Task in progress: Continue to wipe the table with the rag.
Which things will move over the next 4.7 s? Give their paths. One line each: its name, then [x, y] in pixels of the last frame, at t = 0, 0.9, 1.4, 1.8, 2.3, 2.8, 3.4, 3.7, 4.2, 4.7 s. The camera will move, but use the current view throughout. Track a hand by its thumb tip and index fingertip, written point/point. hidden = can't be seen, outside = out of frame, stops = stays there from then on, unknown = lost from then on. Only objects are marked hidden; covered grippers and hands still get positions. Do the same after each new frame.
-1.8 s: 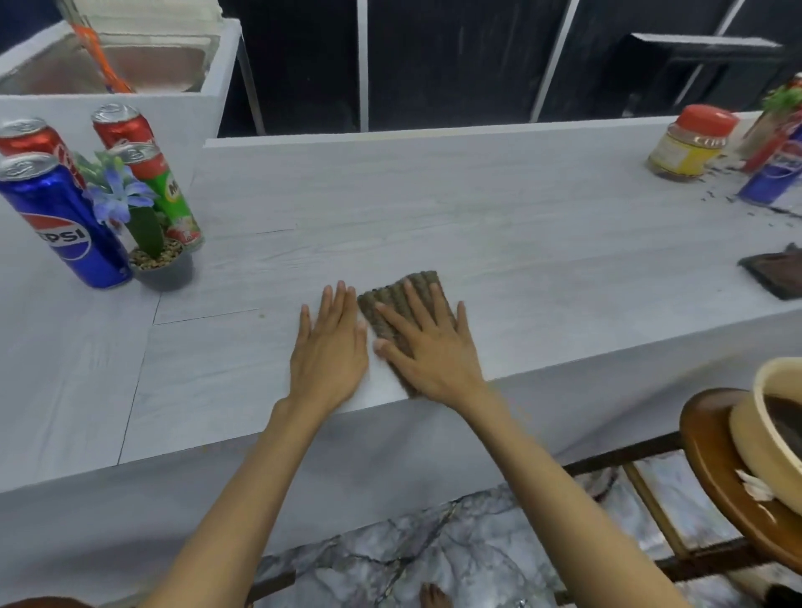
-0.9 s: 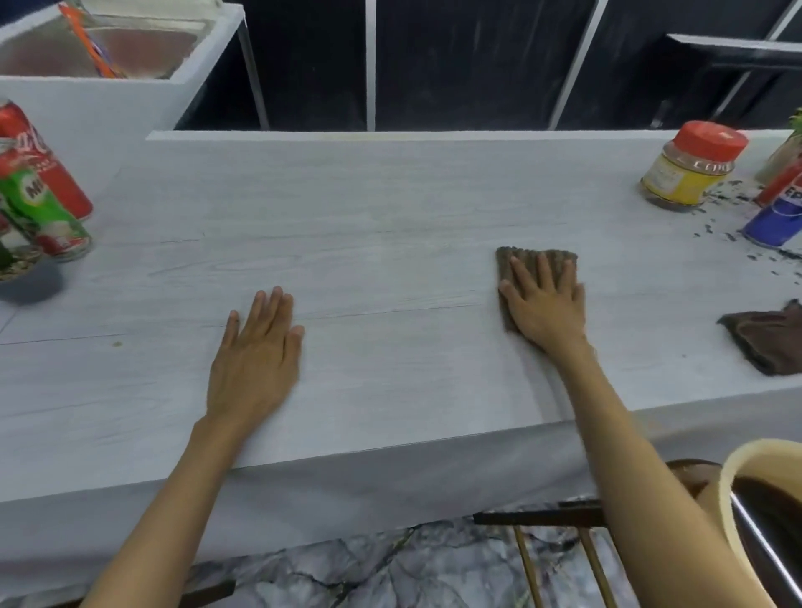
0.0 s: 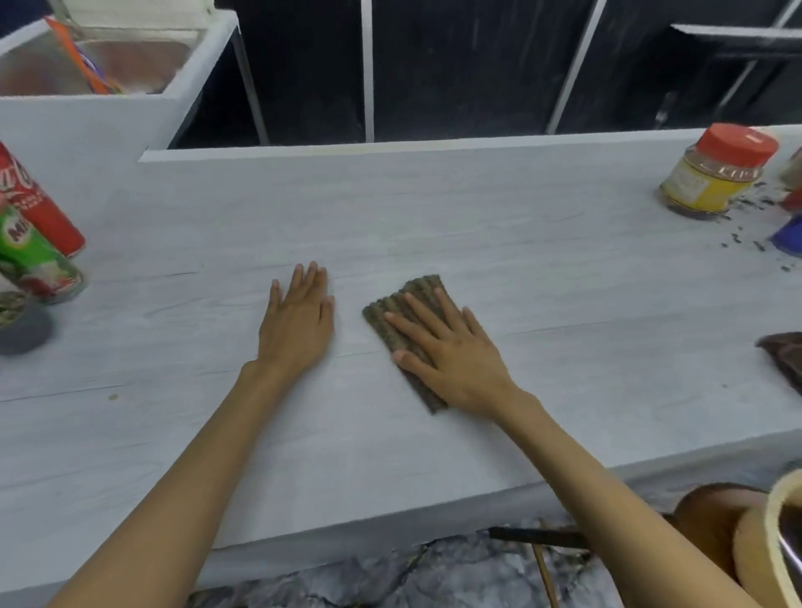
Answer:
brown striped rag: [411, 330] [465, 185] [456, 162] [372, 185] [281, 188] [223, 190] [182, 260] [243, 319] outside outside
left hand: [326, 293]/[318, 263] [322, 238]/[311, 216] [309, 226]/[297, 207] [304, 227]/[292, 206] [244, 239]/[229, 219] [153, 294]/[148, 265] [94, 344]/[108, 305] [87, 356]/[102, 315] [17, 415]/[33, 367] [19, 419]/[31, 371]
right hand: [394, 347]/[389, 302] [437, 203]/[442, 184] [438, 176]/[442, 161] [361, 222]/[344, 198] [259, 227]/[244, 204] [224, 213]/[219, 191] [205, 274]/[207, 244] [275, 328]/[281, 283] [31, 471]/[45, 408] [64, 425]/[74, 368]

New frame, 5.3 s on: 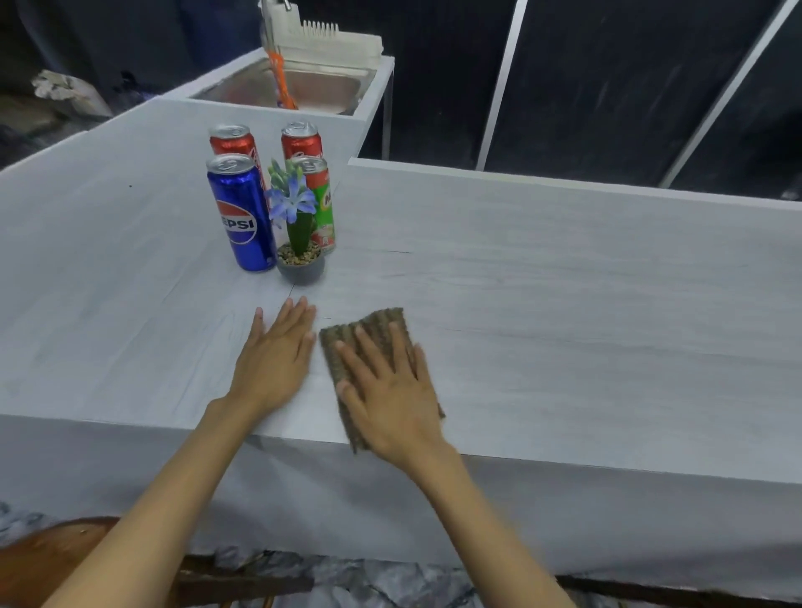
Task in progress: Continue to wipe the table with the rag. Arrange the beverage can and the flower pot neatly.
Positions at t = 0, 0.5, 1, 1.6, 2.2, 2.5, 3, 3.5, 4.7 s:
brown striped rag: [372, 366] [377, 282] [364, 367] [344, 289] [309, 354] stops
small gray pot with blue flower: [299, 246] [299, 246] [299, 246] [299, 246] [196, 319] [224, 294] [290, 245] [297, 249] [297, 249]
blue Pepsi can: [242, 214] [242, 214] [242, 214] [242, 214] [242, 214] [242, 214] [242, 214] [238, 209] [436, 119]
green Milo can: [321, 204] [321, 204] [321, 204] [321, 204] [321, 204] [321, 204] [321, 204] [321, 204] [538, 138]
left hand: [310, 327]/[311, 296] [213, 323]/[222, 291] [211, 324]/[221, 290] [210, 327]/[214, 286] [211, 328]/[216, 290] [217, 321]/[226, 292] [239, 299]/[241, 269] [238, 217]/[204, 170] [457, 111]/[434, 68]
right hand: [344, 377]/[344, 333] [345, 285]/[355, 259] [302, 368]/[343, 328] [304, 290]/[322, 263] [203, 358]/[216, 283] [210, 324]/[243, 274] [261, 270]/[303, 249] [327, 228]/[349, 188] [519, 123]/[543, 108]

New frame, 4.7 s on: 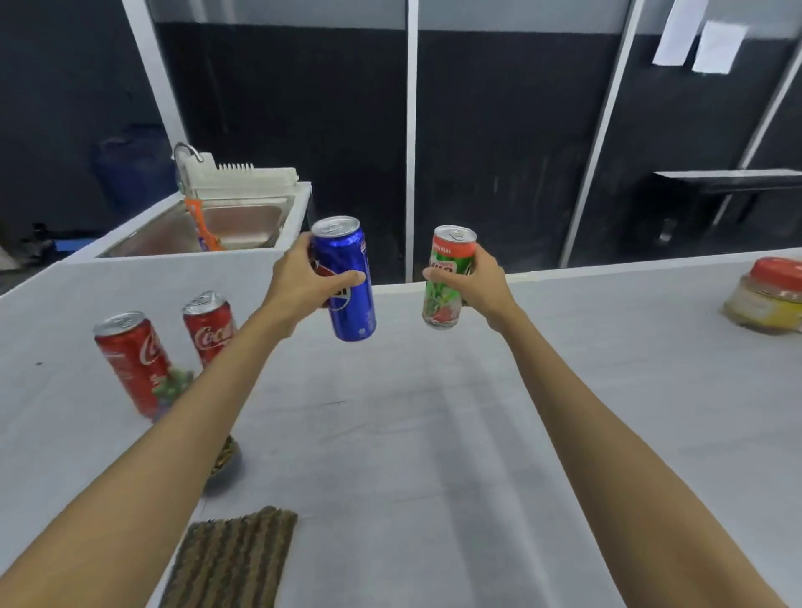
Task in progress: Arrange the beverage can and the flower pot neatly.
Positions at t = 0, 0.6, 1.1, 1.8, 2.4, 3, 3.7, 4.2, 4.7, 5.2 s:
blue Pepsi can: [345, 280] [465, 266] stops
green Milo can: [447, 277] [527, 254] [508, 263] stops
red Coca-Cola can: [138, 365] [138, 365] [138, 365] [138, 365] [138, 365] [148, 361] [292, 258] [366, 269] [362, 276] [359, 273]
red Coca-Cola can with dented top: [213, 331] [213, 331] [213, 331] [213, 331] [213, 331] [220, 342] [385, 275] [423, 265] [412, 271] [412, 270]
left hand: [362, 275]/[332, 237] [481, 256]/[451, 240] [476, 261]/[450, 244] [465, 267]/[429, 243] [242, 260]/[225, 244] [165, 340]/[128, 309] [314, 240]/[293, 204] [387, 249]/[364, 224] [379, 260]/[353, 237] [375, 264]/[329, 232]
right hand: [426, 269]/[445, 249] [515, 248]/[525, 235] [497, 258]/[507, 248] [511, 282]/[520, 276] [319, 300]/[316, 296] [185, 345]/[215, 303] [367, 266]/[393, 241] [411, 255]/[430, 237] [399, 260]/[420, 243] [399, 265]/[423, 246]

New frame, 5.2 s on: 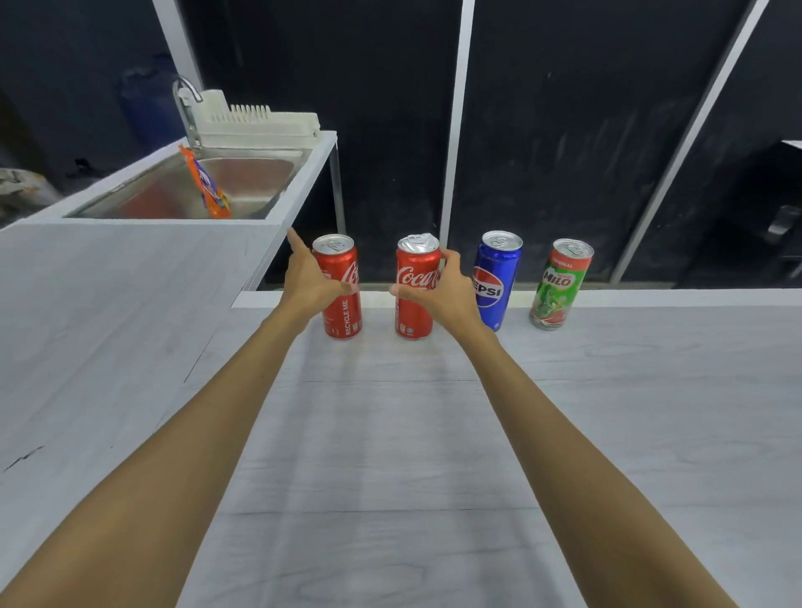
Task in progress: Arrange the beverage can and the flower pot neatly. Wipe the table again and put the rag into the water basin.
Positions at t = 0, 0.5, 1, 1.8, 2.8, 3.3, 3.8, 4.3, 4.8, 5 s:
brown striped rag: outside outside outside outside outside outside outside [165, 434] outside outside
small gray pot with blue flower: outside outside outside [243, 324] [251, 308] stops
left hand: [357, 280]/[294, 226] [79, 347]/[100, 324] outside [145, 413]/[151, 374] [144, 422]/[151, 379] outside outside outside outside outside
right hand: [394, 284]/[436, 253] [261, 453]/[281, 404] outside [207, 358]/[238, 330] [206, 351]/[285, 310] outside/[32, 593] outside [68, 479]/[125, 413] outside outside

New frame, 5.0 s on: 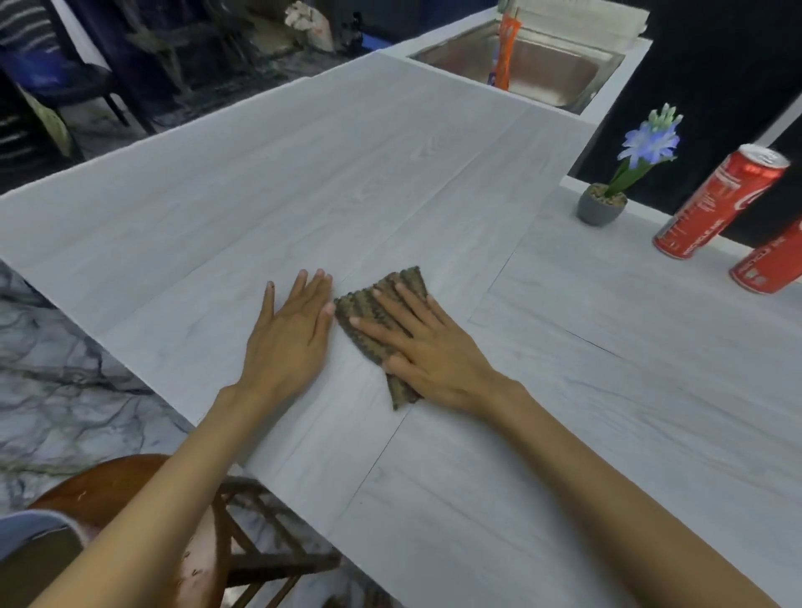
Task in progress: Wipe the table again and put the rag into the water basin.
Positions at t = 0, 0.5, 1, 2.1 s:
brown striped rag: [388, 328] [371, 328] [371, 363] [151, 568]
left hand: [330, 302]/[326, 269] [304, 349]/[294, 313] [291, 399]/[270, 364] outside
right hand: [385, 354]/[358, 311] [331, 370]/[327, 311] [339, 393]/[380, 358] outside

